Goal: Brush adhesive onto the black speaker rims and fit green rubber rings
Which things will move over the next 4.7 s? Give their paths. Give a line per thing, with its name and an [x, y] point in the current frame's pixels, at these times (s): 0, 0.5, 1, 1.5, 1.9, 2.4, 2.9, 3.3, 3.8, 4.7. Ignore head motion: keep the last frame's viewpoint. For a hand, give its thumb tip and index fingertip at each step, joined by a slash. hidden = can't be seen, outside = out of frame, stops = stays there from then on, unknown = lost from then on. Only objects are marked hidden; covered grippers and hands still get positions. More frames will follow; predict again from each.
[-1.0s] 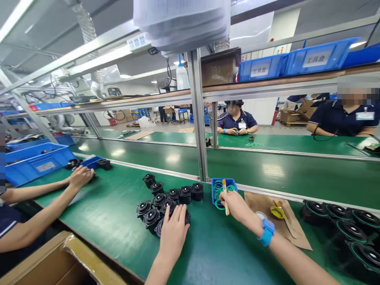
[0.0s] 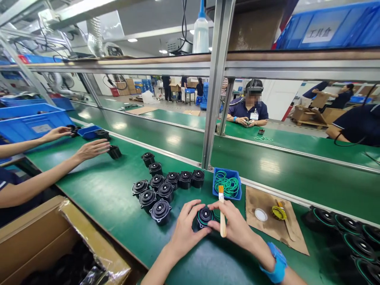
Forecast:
wooden-handled brush: [222, 211] [220, 215] [220, 216] [225, 227] [224, 232] [292, 184] [285, 194] [283, 196] [288, 198] [289, 198]
left hand: [206, 228]/[205, 207] [205, 229]/[206, 204] [201, 224]/[202, 208] [202, 223]/[204, 224] [201, 221]/[204, 223] [206, 218]/[200, 205] [204, 220]/[197, 206] stops
right hand: [209, 221]/[209, 210] [207, 229]/[207, 210] [206, 225]/[207, 208] [212, 226]/[210, 219] [217, 227]/[208, 225] [292, 176]/[270, 176] [279, 189]/[283, 201] [275, 194]/[281, 202] [278, 197]/[283, 203] [285, 201]/[287, 206]

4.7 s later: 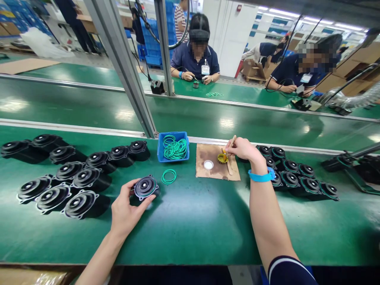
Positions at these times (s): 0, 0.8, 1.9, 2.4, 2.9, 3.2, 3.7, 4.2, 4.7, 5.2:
wooden-handled brush: [229, 146] [229, 142] [235, 145] [234, 143] [233, 144] [235, 134] [166, 177] [166, 177] [167, 167] [169, 175]
black round speaker: [145, 188] [145, 188] [144, 188] [145, 188] [146, 189] [146, 190] [149, 190] [150, 190] [151, 194] [148, 197]
left hand: [152, 193]/[139, 181] [153, 193]/[140, 180] [153, 192]/[139, 180] [152, 193]/[139, 180] [153, 193]/[142, 182] [154, 195]/[143, 183] [155, 199]/[145, 184] [155, 199]/[145, 183] [156, 202]/[145, 185] [152, 200]/[142, 192]
right hand: [226, 149]/[227, 153] [226, 144]/[227, 149] [233, 147]/[233, 149] [230, 144]/[232, 150] [230, 144]/[234, 151] [226, 132]/[231, 143] [158, 172]/[168, 178] [157, 172]/[167, 177] [158, 164]/[169, 169] [158, 174]/[168, 184]

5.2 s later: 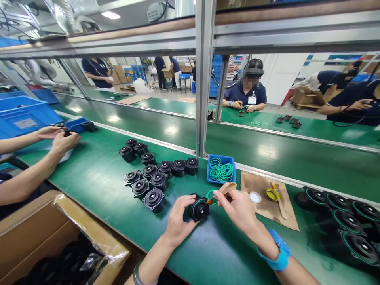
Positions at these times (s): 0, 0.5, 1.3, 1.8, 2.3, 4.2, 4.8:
wooden-handled brush: [221, 194] [215, 203] [217, 195] [217, 207] [220, 216] hidden [211, 194]
black round speaker: [192, 166] [192, 166] [192, 166] [192, 166] [192, 166] [191, 164] [192, 206]
left hand: [201, 213]/[196, 202] [196, 211]/[198, 203] [199, 212]/[199, 202] [206, 221]/[202, 194] [206, 222]/[201, 194] [194, 172]/[195, 157] [193, 214]/[193, 196]
right hand: [214, 191]/[219, 203] [208, 201]/[211, 210] [215, 190]/[218, 204] [211, 207]/[212, 218] [215, 216]/[218, 228] unknown

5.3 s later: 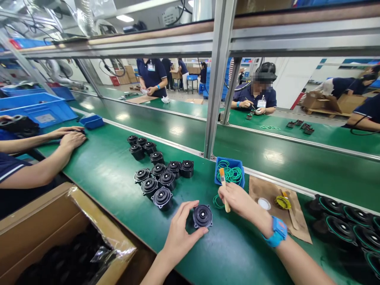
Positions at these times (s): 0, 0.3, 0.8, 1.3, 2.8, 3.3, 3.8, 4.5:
wooden-handled brush: [224, 190] [214, 192] [223, 203] [225, 216] hidden hidden [235, 208] [235, 204]
green rubber ring: [219, 201] [203, 213] [205, 219] [203, 219] hidden hidden hidden hidden
left hand: [203, 225]/[199, 204] [205, 228]/[199, 203] [213, 241]/[203, 207] [212, 239]/[201, 220] unknown
right hand: [223, 194]/[222, 200] [212, 204]/[210, 203] [212, 223]/[207, 207] [216, 230]/[207, 230] unknown

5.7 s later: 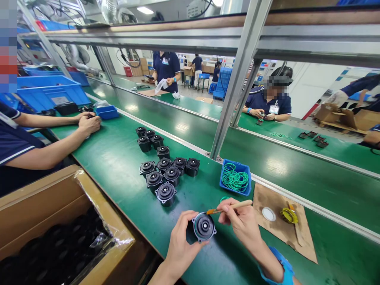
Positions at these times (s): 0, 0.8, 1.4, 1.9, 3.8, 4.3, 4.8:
wooden-handled brush: [229, 207] [230, 233] [235, 222] [230, 240] outside [344, 218] [228, 212]
black round speaker: [204, 226] [209, 236] [212, 236] [210, 234] [368, 242] outside hidden
black round speaker: [166, 194] [166, 194] [166, 194] [166, 194] [166, 194] [182, 205] [203, 230]
left hand: [205, 235]/[198, 217] [198, 241]/[207, 227] [203, 238]/[209, 229] [203, 238]/[210, 222] unknown
right hand: [222, 202]/[218, 219] [218, 230]/[215, 248] [230, 216]/[232, 243] [222, 239]/[219, 250] [349, 232]/[370, 237] [316, 210]/[322, 217] [227, 211]/[221, 215]

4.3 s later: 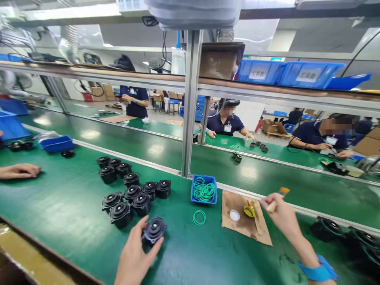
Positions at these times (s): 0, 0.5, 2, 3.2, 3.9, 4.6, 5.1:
wooden-handled brush: [276, 201] [202, 225] [196, 238] [215, 221] [204, 226] [201, 223] [207, 230]
black round speaker: [154, 231] [175, 252] [175, 249] [178, 247] [179, 246] [180, 249] [180, 253]
green rubber ring: [199, 218] [199, 219] [178, 247] hidden hidden hidden [184, 256]
left hand: [158, 234]/[148, 219] [182, 270]/[175, 235] [184, 265]/[181, 235] [185, 259]/[176, 236] [186, 261]/[176, 239] [189, 264]/[178, 241] [184, 262]/[178, 247]
right hand: [261, 200]/[266, 205] [200, 224]/[196, 231] [182, 260]/[185, 243] [212, 216]/[200, 218] [196, 220]/[195, 238] [194, 219]/[199, 246] [198, 225]/[203, 254]

